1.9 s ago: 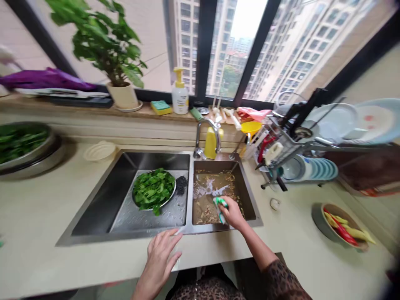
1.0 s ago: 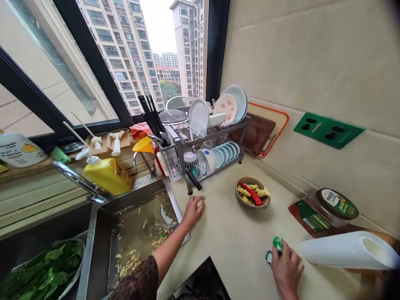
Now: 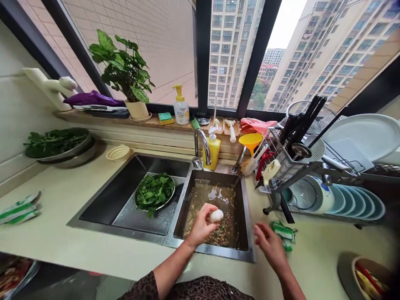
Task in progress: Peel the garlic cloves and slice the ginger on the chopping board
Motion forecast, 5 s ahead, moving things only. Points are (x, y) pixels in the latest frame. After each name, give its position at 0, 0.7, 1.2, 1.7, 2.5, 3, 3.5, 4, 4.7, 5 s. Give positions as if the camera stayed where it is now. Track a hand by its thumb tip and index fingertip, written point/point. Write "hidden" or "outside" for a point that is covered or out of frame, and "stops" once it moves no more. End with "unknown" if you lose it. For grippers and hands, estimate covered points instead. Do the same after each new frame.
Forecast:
garlic bulb: (216, 216) (222, 217) (225, 221) (225, 218) (234, 225) (191, 244) (157, 236) (115, 227) (241, 247) (254, 244)
left hand: (220, 225)/(219, 212) (221, 219)/(219, 212) (225, 224)/(219, 234) (224, 221)/(219, 234) (227, 227)/(224, 232) (145, 258)/(150, 257) outside (94, 238)/(123, 223) (252, 251)/(243, 246) (258, 242)/(252, 242)
right hand: (255, 226)/(253, 225) (220, 224)/(220, 208) (229, 213)/(220, 215) (221, 212)/(221, 210) (240, 214)/(230, 222) (196, 231)/(190, 237) unknown

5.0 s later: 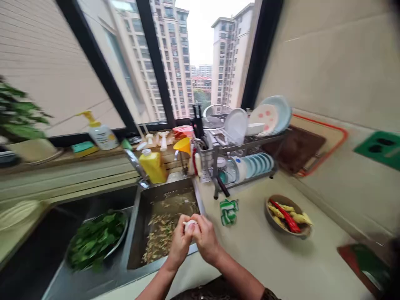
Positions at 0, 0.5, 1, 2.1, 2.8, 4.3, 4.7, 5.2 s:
garlic bulb: (191, 227) (176, 224) (185, 230) (238, 249) (238, 249) (238, 249) hidden hidden
garlic clove: hidden hidden (198, 209) (232, 223) (227, 224) (227, 216) (207, 223) (185, 221)
left hand: (191, 224)/(191, 226) (169, 220)/(173, 224) (188, 215)/(187, 218) (234, 220)/(233, 223) (227, 221)/(230, 227) (229, 223)/(233, 235) (206, 221)/(211, 232) (181, 222)/(179, 233)
right hand: (192, 226)/(187, 225) (179, 209)/(176, 209) (199, 206)/(198, 201) (236, 225)/(232, 220) (226, 228)/(224, 225) (226, 216)/(226, 215) (204, 215)/(205, 214) (185, 217)/(184, 217)

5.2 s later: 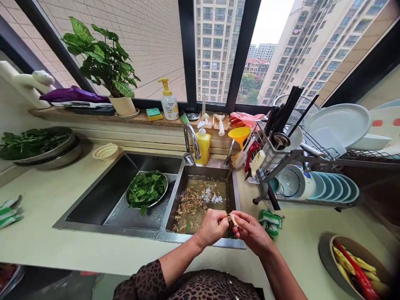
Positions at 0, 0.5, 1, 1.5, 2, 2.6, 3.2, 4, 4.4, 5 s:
garlic clove: (233, 219) (245, 223) (243, 222) (242, 226) (243, 225) (243, 220) (252, 216) (247, 218) (247, 221) (248, 224)
papery garlic skins: hidden hidden (229, 220) (229, 219) (230, 220) (237, 226) (235, 221) stops
left hand: (227, 217)/(224, 229) (244, 223)/(243, 223) (240, 223)/(238, 223) (239, 225)/(236, 222) (239, 227)/(237, 224) (237, 222)/(235, 218) (242, 216)/(236, 218) (245, 221)/(247, 223) (243, 221)/(245, 225) (239, 216)/(239, 218)
right hand: (236, 217)/(232, 215) (248, 222)/(245, 221) (244, 223)/(242, 224) (245, 224)/(240, 224) (246, 225)/(241, 225) (245, 222)/(240, 219) (255, 214)/(253, 214) (252, 217)/(251, 218) (253, 218)/(249, 215) (253, 229)/(248, 218)

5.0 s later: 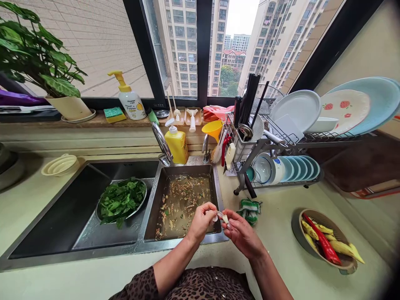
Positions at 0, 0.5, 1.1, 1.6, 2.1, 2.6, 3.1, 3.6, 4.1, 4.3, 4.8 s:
garlic clove: (225, 218) (244, 230) (266, 240) (254, 232) (253, 233) (270, 227) (259, 224) (252, 229) (250, 230) (248, 229) (245, 231)
papery garlic skins: (216, 217) (219, 212) (247, 235) (237, 226) (237, 226) (238, 226) (238, 226) (236, 226) (237, 224) stops
left hand: (217, 212)/(217, 214) (221, 209)/(217, 210) (266, 245)/(262, 247) (252, 234)/(249, 237) (251, 235)/(251, 243) (248, 224)/(250, 224) (256, 231)/(253, 229) (249, 229)/(249, 232) (252, 232)/(246, 231) (248, 230)/(245, 229) (250, 235)/(244, 233)
right hand: (229, 223)/(226, 213) (248, 237)/(242, 223) (265, 248)/(265, 232) (252, 240)/(253, 224) (250, 241)/(250, 229) (274, 231)/(266, 220) (261, 231)/(258, 217) (252, 229)/(246, 225) (250, 228)/(245, 233) (251, 226)/(245, 234) (247, 228)/(245, 242)

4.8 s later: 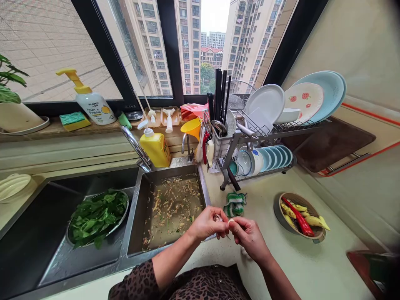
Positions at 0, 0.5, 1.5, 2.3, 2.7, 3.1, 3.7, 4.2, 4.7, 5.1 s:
garlic clove: (228, 224) (219, 221) (214, 204) (209, 211) (210, 206) (209, 207) (211, 205) (210, 207) (206, 213) (211, 210)
papery garlic skins: (217, 217) (209, 215) (205, 213) (198, 217) (193, 210) (195, 209) (198, 207) (199, 209) (198, 215) (197, 211)
left hand: (232, 227)/(228, 226) (220, 220)/(219, 218) (204, 205)/(205, 209) (207, 212)/(209, 216) (204, 208)/(204, 209) (206, 212)/(208, 214) (205, 208)/(206, 210) (210, 208)/(207, 211) (209, 216)/(206, 217) (210, 208)/(209, 212)
right hand: (229, 221)/(228, 234) (219, 217)/(219, 228) (221, 201)/(214, 202) (209, 209)/(204, 212) (214, 207)/(211, 201) (210, 211)/(210, 204) (216, 206)/(213, 201) (212, 210)/(209, 206) (210, 221)/(203, 213) (216, 211)/(211, 206)

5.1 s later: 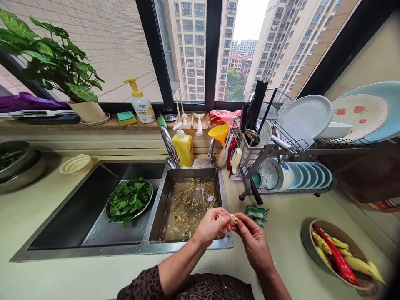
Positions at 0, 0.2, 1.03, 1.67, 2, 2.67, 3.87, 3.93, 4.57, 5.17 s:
garlic bulb: (270, 275) (270, 275) (270, 275) (270, 275) (270, 275) (277, 264) hidden hidden (288, 271) (288, 271)
garlic clove: (233, 219) (234, 219) (239, 225) hidden hidden hidden hidden hidden hidden hidden
papery garlic skins: (218, 217) (223, 217) (229, 223) (248, 236) (258, 243) (257, 245) hidden hidden hidden hidden
left hand: (232, 217)/(230, 221) (235, 218)/(232, 222) (241, 228)/(237, 229) unknown
right hand: (238, 221)/(233, 215) (238, 224)/(233, 215) (243, 230)/(236, 225) (311, 288)/(309, 274) outside (272, 268)/(274, 255) (300, 262)/(289, 255) (298, 261)/(289, 256) (299, 258)/(291, 253) (297, 257)/(287, 256)

